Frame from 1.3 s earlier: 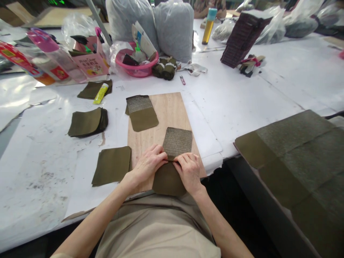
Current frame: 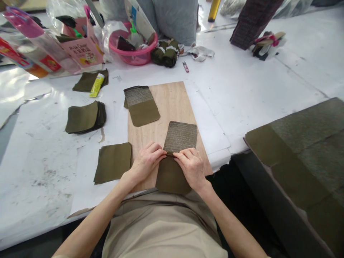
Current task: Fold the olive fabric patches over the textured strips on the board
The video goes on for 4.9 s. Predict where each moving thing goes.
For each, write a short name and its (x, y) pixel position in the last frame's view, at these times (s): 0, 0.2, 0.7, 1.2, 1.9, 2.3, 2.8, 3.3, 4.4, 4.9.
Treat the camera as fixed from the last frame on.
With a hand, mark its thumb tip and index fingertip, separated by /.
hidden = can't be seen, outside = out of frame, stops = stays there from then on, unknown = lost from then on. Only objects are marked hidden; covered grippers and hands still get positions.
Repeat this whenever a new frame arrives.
left hand: (166, 155)/(166, 156) (164, 156)/(166, 155) (161, 158)/(166, 155) (160, 158)/(166, 155) (160, 159)/(167, 155) (161, 159)/(166, 155) (161, 159)/(167, 155) (161, 160)/(166, 156) (163, 163)/(170, 154) (163, 164)/(170, 155)

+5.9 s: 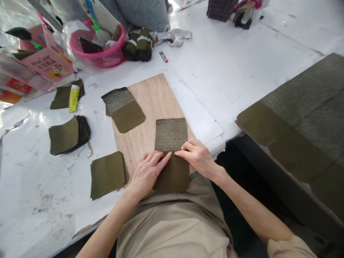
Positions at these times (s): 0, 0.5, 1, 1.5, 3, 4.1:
left hand: (160, 166)/(170, 153) (164, 164)/(173, 153) (167, 163)/(176, 153) (168, 162)/(178, 153) (162, 165)/(170, 155) (168, 162)/(170, 156)
right hand: (180, 155)/(176, 153) (182, 156)/(178, 154) (185, 155)/(181, 154) (187, 155)/(182, 154) (191, 160)/(182, 153) (181, 161)/(181, 163)

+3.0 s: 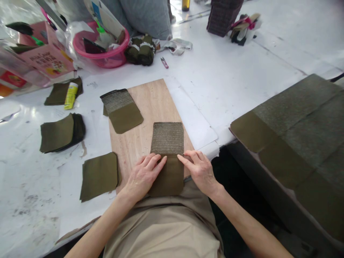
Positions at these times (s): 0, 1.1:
left hand: (157, 168)/(165, 158) (163, 165)/(165, 159)
right hand: (185, 163)/(177, 156) (176, 164)/(176, 166)

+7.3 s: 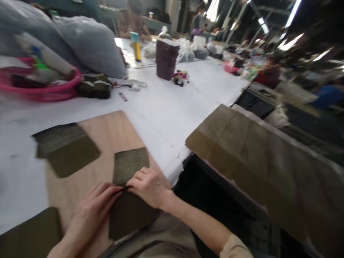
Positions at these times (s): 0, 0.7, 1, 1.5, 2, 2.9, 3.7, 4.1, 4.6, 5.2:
olive fabric patch: (131, 209) (129, 204) (129, 205) (129, 205) (129, 206) (130, 206) (133, 205) (134, 205) (135, 204) (137, 204)
right hand: (125, 190)/(129, 186) (131, 185)/(124, 184) (131, 187)/(124, 185) (130, 187)/(122, 185) (129, 188)/(122, 186) (128, 188)/(122, 186) (135, 184)/(130, 184) (139, 182)/(135, 183) (144, 181)/(139, 181) (148, 179)/(144, 180)

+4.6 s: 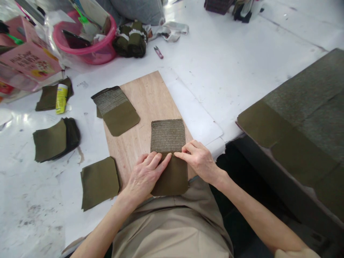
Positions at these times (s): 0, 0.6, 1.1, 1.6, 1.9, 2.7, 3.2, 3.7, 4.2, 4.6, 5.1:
olive fabric patch: (171, 176) (173, 176) (174, 177) (174, 177) (173, 176) (170, 174) (175, 175) (138, 181) (104, 179) (102, 179) (101, 180)
left hand: (159, 166)/(169, 155) (164, 165)/(174, 155) (167, 165)/(178, 155) (168, 164)/(180, 154) (163, 166)/(171, 156) (157, 166)/(160, 159) (169, 163)/(167, 164) (114, 177)/(121, 176) (80, 187)/(73, 179) (79, 187)/(74, 179) (86, 185)/(82, 182)
right hand: (180, 157)/(175, 154) (185, 156)/(180, 155) (187, 157)/(181, 155) (192, 158)/(184, 153) (189, 159)/(181, 153) (179, 158)/(180, 158) (181, 158)/(184, 159) (177, 158)/(181, 155) (177, 158)/(181, 156) (177, 158)/(180, 156) (179, 158)/(177, 160)

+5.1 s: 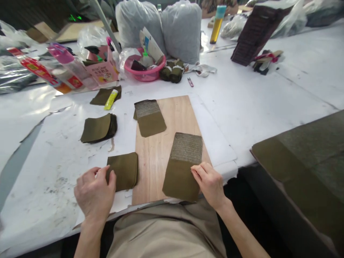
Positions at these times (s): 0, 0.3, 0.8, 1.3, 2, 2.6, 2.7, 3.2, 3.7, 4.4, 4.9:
olive fabric patch: (183, 170) (182, 171) (182, 177) stops
left hand: (113, 171)/(110, 167) (161, 168)/(164, 166) (176, 162)/(176, 159) (176, 162)/(180, 159) (177, 162)/(175, 163) (172, 160)/(175, 160) (171, 161)/(174, 160) (169, 162)/(174, 161) stops
right hand: (195, 170)/(192, 171) (191, 167)/(189, 166) (187, 164)/(186, 164) (187, 166)/(185, 168) (192, 167)/(193, 161) (185, 164)/(181, 160) (186, 164)/(181, 160) (186, 164)/(179, 160) (185, 165)/(178, 160) (183, 166)/(178, 162) (183, 166)/(179, 163)

